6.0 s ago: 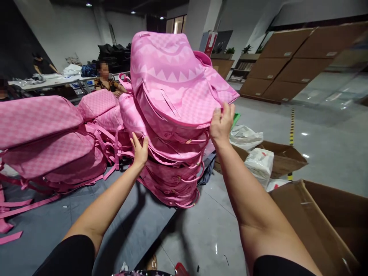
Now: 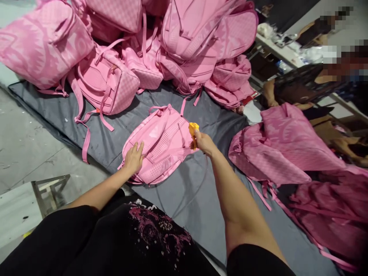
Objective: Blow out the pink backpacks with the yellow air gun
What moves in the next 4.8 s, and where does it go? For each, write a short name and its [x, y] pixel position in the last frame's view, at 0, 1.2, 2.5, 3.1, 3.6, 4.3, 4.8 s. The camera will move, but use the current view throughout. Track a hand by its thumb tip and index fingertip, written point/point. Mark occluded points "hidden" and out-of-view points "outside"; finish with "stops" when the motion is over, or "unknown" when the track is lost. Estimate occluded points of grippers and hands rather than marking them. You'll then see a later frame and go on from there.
pink shark-print backpack: [158, 146] [161, 145] [171, 151] [177, 154] [180, 157] [179, 152] [186, 150]
yellow air gun: [194, 131] hidden [170, 209] [174, 208] [160, 222] [160, 218] [173, 222]
left hand: [142, 156]/[142, 144] [163, 173]/[164, 166] [142, 148]/[149, 155] [147, 147]/[159, 160] [159, 157]/[163, 165] [142, 199]/[148, 191] [174, 182]/[182, 177]

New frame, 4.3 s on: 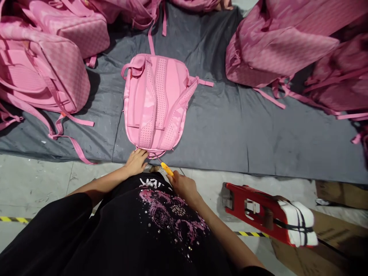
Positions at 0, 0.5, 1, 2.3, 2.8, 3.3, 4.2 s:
pink shark-print backpack: [156, 103] [157, 97] [180, 114] [191, 123] [187, 123] stops
yellow air gun: [167, 169] [178, 167] [196, 185] hidden [218, 146] [193, 156] [212, 179]
left hand: [146, 165]/[149, 156] [164, 135]/[170, 126] [177, 164]/[170, 170] [205, 120]/[197, 121] [199, 118]/[191, 121] [207, 125]/[199, 127] [198, 128]/[194, 129]
right hand: [167, 176]/[173, 178] [180, 171]/[179, 173] [198, 189]/[192, 189] unknown

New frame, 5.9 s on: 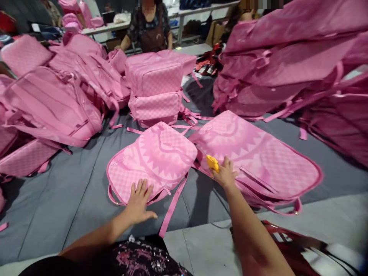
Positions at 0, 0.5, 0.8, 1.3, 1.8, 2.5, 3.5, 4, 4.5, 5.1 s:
pink shark-print backpack: [258, 161] [274, 203] stops
pink shark-print backpack: [152, 163] [128, 154] [113, 172] [97, 192] [73, 198] [81, 197] [101, 202] [105, 196] [116, 193] [130, 182]
yellow air gun: [213, 163] [207, 179] [200, 195] [104, 197] [84, 196] [106, 214] [141, 224] outside [123, 256] [148, 252]
left hand: [155, 206]/[152, 181] [107, 177]/[110, 175] unknown

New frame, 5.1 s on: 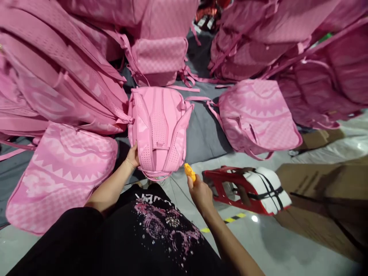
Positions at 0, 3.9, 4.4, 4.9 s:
pink shark-print backpack: [159, 130] [173, 148] [163, 144] [161, 143]
yellow air gun: [190, 172] hidden [189, 135] [194, 162]
left hand: [139, 142]/[148, 144] [170, 139]/[174, 136] [177, 130]/[170, 132] [169, 124]/[166, 126]

